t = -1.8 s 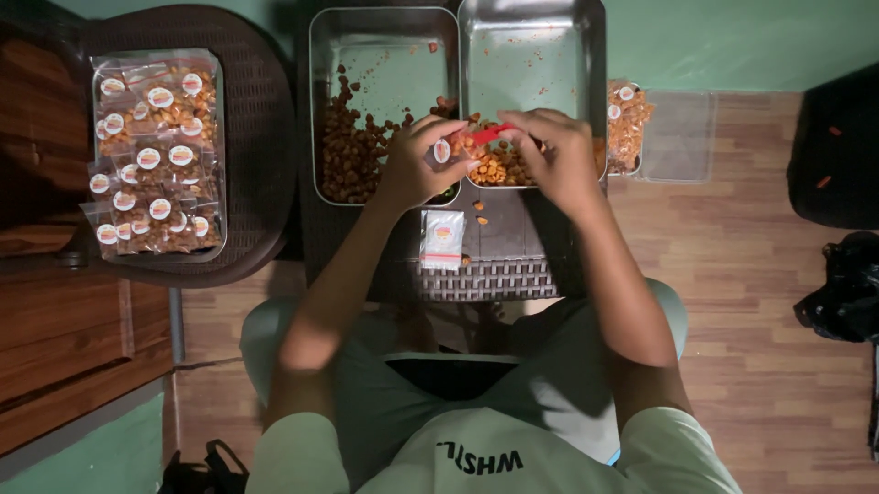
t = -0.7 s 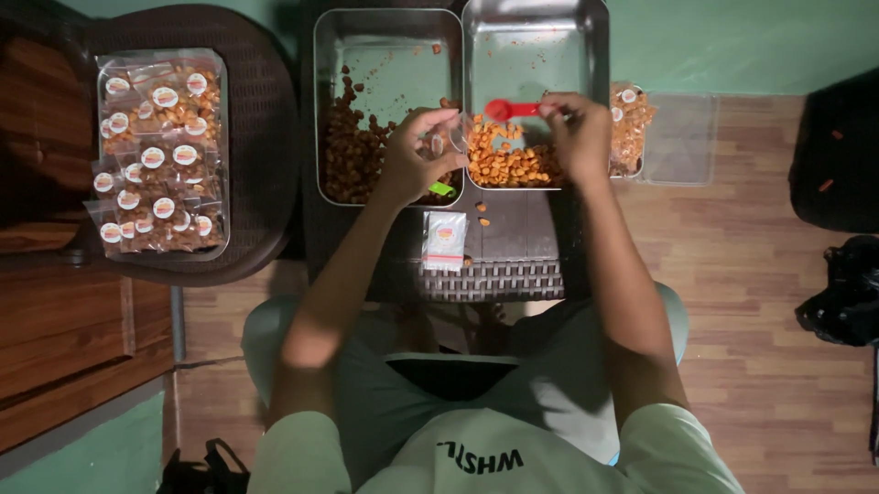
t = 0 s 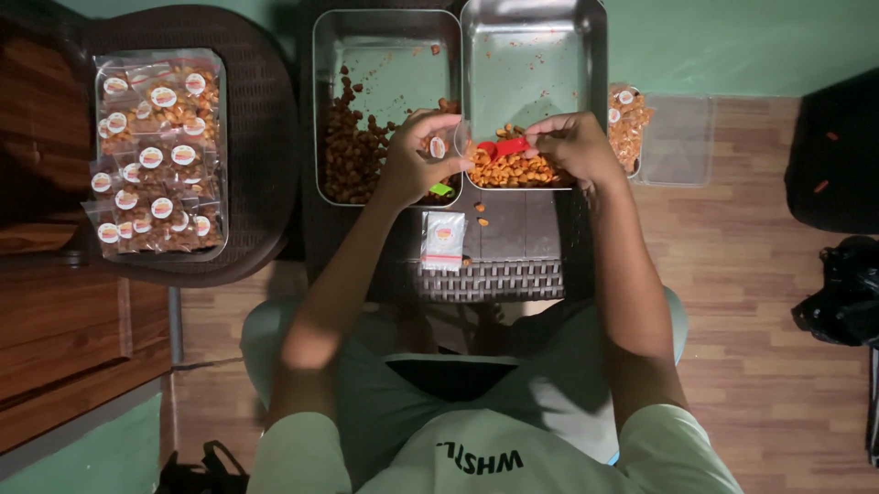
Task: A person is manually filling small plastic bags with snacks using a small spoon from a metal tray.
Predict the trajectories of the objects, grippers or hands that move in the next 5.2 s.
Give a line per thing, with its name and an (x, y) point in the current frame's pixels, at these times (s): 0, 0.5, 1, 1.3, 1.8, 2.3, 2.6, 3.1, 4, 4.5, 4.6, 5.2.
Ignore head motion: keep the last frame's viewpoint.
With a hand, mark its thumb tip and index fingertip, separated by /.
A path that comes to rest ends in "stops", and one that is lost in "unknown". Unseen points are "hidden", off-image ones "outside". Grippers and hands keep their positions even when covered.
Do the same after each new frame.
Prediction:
red plastic spoon: (508, 147) (511, 138) (509, 125) (490, 132) (482, 130) (540, 114) (552, 128) (583, 127) (523, 145) (528, 139) (530, 136) (533, 124)
small clear zip bag with round sticker: (444, 144) (443, 144) (445, 144) (443, 143) (440, 143) (435, 140) (423, 133) (421, 137) (427, 137) (428, 140) (432, 142) (443, 140)
left hand: (472, 167)/(460, 121) (471, 169)/(457, 121) (474, 168)/(460, 120) (474, 166)/(459, 119) (472, 158)/(462, 129) (423, 117)/(457, 115) (370, 103)/(436, 100) (389, 109)/(442, 106) (409, 110)/(438, 104) (433, 124)/(449, 107) (427, 122)/(452, 110) (463, 149)/(459, 113)
right hand: (537, 144)/(526, 135) (543, 137)/(537, 129) (542, 119)/(542, 109) (518, 131)/(508, 118) (526, 143)/(501, 138) (577, 109)/(569, 107) (583, 122)/(573, 112) (612, 121)/(603, 111) (548, 143)/(540, 135) (551, 136)/(546, 127) (554, 133)/(550, 124) (563, 114)/(563, 105)

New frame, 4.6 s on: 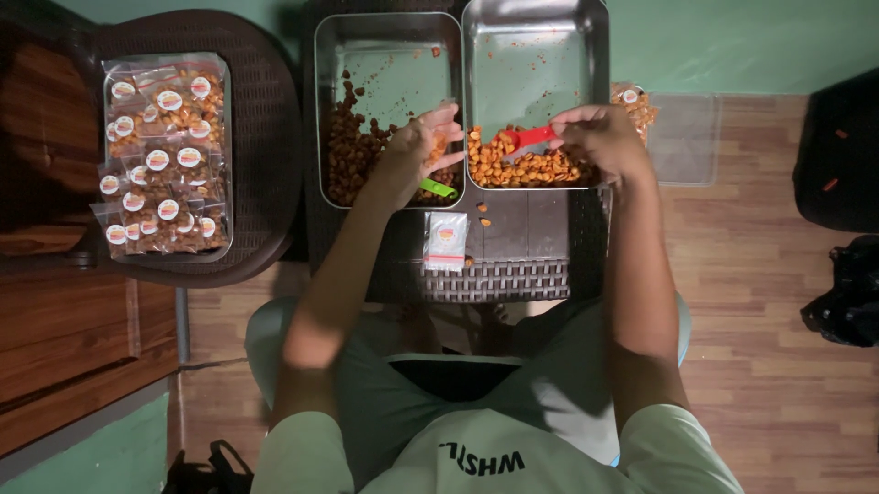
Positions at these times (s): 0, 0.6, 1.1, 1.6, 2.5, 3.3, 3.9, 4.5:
red plastic spoon: (533, 136) (536, 124) (521, 125) (508, 133) (494, 136) (548, 107) (557, 119) (517, 138)
small clear zip bag with round sticker: (434, 143) (445, 141) (448, 141) (455, 143) (463, 148) (455, 159) (434, 145) (435, 141)
left hand: (429, 123)/(454, 111) (465, 150)/(461, 114) (471, 153)/(468, 116) (478, 162)/(472, 118) (476, 171)/(482, 136) (476, 181)/(492, 145) (455, 142)/(471, 148) (428, 122)/(456, 108)
right hand: (556, 133)/(553, 124) (565, 114)/(565, 105) (552, 117)/(546, 110) (526, 131)/(519, 120) (536, 131)/(515, 137) (596, 101)/(593, 93) (587, 108)/(574, 117) (542, 135)/(533, 131)

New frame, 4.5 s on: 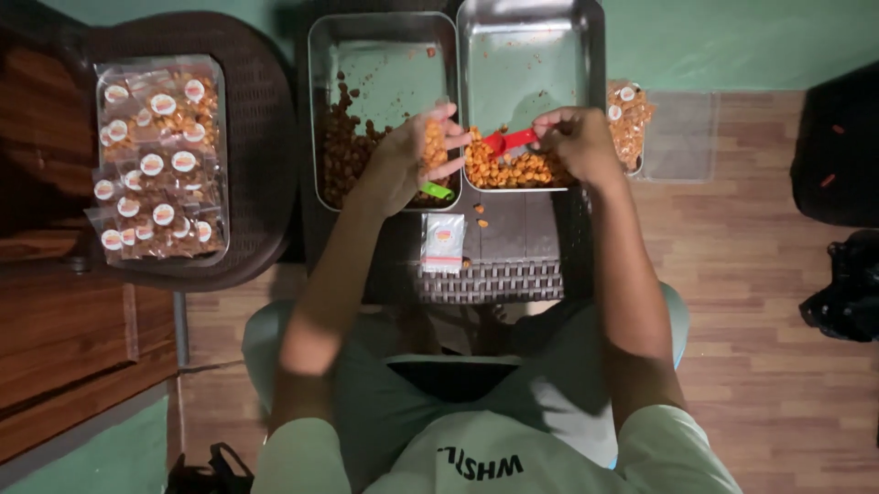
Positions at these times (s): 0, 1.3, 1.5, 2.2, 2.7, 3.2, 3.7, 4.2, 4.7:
red plastic spoon: (515, 140) (513, 124) (537, 115) (513, 158) (499, 148) stops
small clear zip bag with round sticker: (433, 143) (454, 146) (440, 140) (433, 148) (463, 180) (480, 193) (481, 196) (484, 201) (484, 204)
left hand: (425, 124)/(454, 110) (478, 167)/(466, 120) (462, 148)/(450, 107) (457, 150)/(441, 134) (488, 192)/(463, 163) (503, 209)/(493, 181) (478, 185)/(482, 176) (483, 194)/(487, 185) (485, 197)/(488, 187)
right hand: (540, 136)/(531, 132) (549, 123)/(539, 118) (570, 106)/(567, 99) (522, 187)/(525, 167) (504, 180)/(509, 167) (499, 194)/(498, 186) (489, 198)/(496, 186) (492, 195)/(498, 188) (488, 201)/(496, 189)

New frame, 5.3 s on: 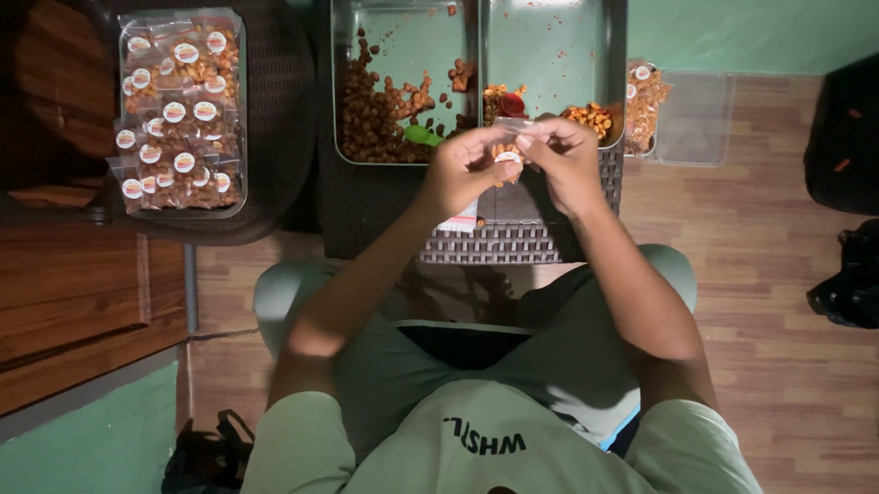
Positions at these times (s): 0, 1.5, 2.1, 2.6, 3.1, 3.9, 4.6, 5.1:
small clear zip bag with round sticker: (508, 151) (500, 137) (490, 160) (420, 141) (290, 127) (164, 70) (153, 67) (153, 67)
left hand: (520, 168)/(512, 133) (513, 168)/(504, 126) (497, 178)/(495, 131) (413, 132)/(385, 93) (281, 113)/(256, 95) (157, 79)/(149, 75) (69, 58)/(125, 92) (403, 208)/(394, 193)
right hand: (516, 136)/(519, 129) (514, 138)/(512, 130) (508, 155)/(509, 131) (435, 136)/(434, 122) (301, 129)/(305, 107) (168, 66)/(179, 62) (254, 114)/(251, 107) (440, 243)/(443, 220)

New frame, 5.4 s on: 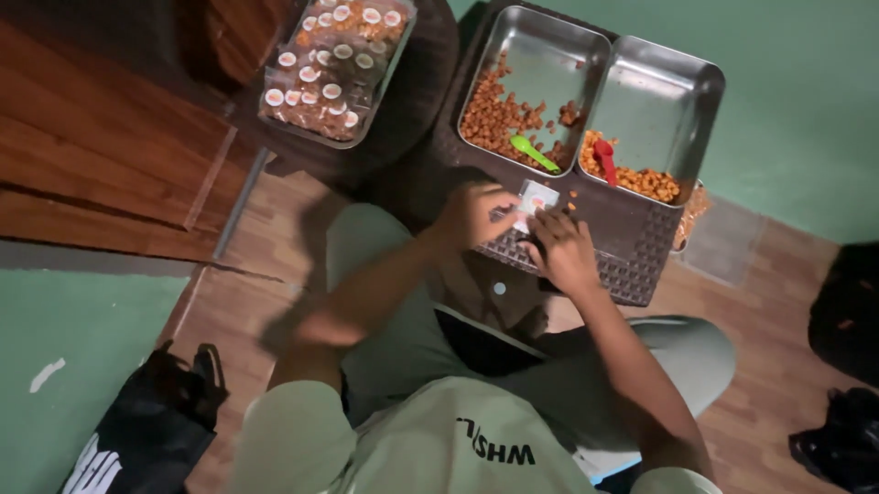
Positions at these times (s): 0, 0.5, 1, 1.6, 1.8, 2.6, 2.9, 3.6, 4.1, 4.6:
small clear zip bag with round sticker: (534, 206) (536, 209) (542, 202) (583, 198) (573, 199) (570, 216) (570, 220) (568, 217) (571, 198) (563, 198)
left hand: (519, 214)/(521, 204) (525, 200)/(523, 193) (522, 194)/(516, 191) (576, 215)/(570, 212) (560, 212)/(562, 206) (580, 218)/(570, 226) (581, 219)/(570, 226) (563, 220)/(558, 223) (574, 203)/(579, 207) (572, 205)/(576, 202)
right hand: (524, 242)/(529, 219) (537, 230)/(540, 231) (562, 217)/(563, 217) (578, 219)/(583, 227) (566, 218)/(577, 226) (568, 229)/(573, 227) (575, 229)/(570, 225) (579, 223)/(579, 227) stops

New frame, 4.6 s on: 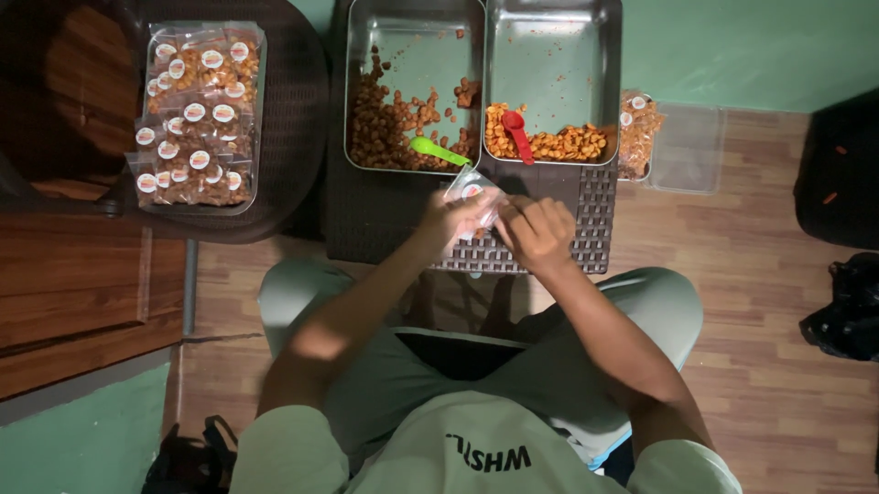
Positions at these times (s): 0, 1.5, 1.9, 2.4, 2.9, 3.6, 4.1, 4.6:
small clear zip bag with round sticker: (475, 195) (485, 195) (486, 195) (483, 195) (475, 217) stops
left hand: (489, 198)/(496, 189) (468, 173)/(469, 179) (470, 177)/(466, 177) (467, 181)/(461, 170) (494, 245)/(497, 187) (498, 260)/(503, 194) (497, 246)/(501, 195) (493, 234)/(496, 193)
right hand: (502, 210)/(510, 213) (507, 201)/(507, 205) (509, 200)/(508, 203) (508, 201)/(508, 206) (496, 217)/(495, 216) (490, 215)/(510, 165) (497, 209)/(506, 166) (494, 218)/(492, 181)

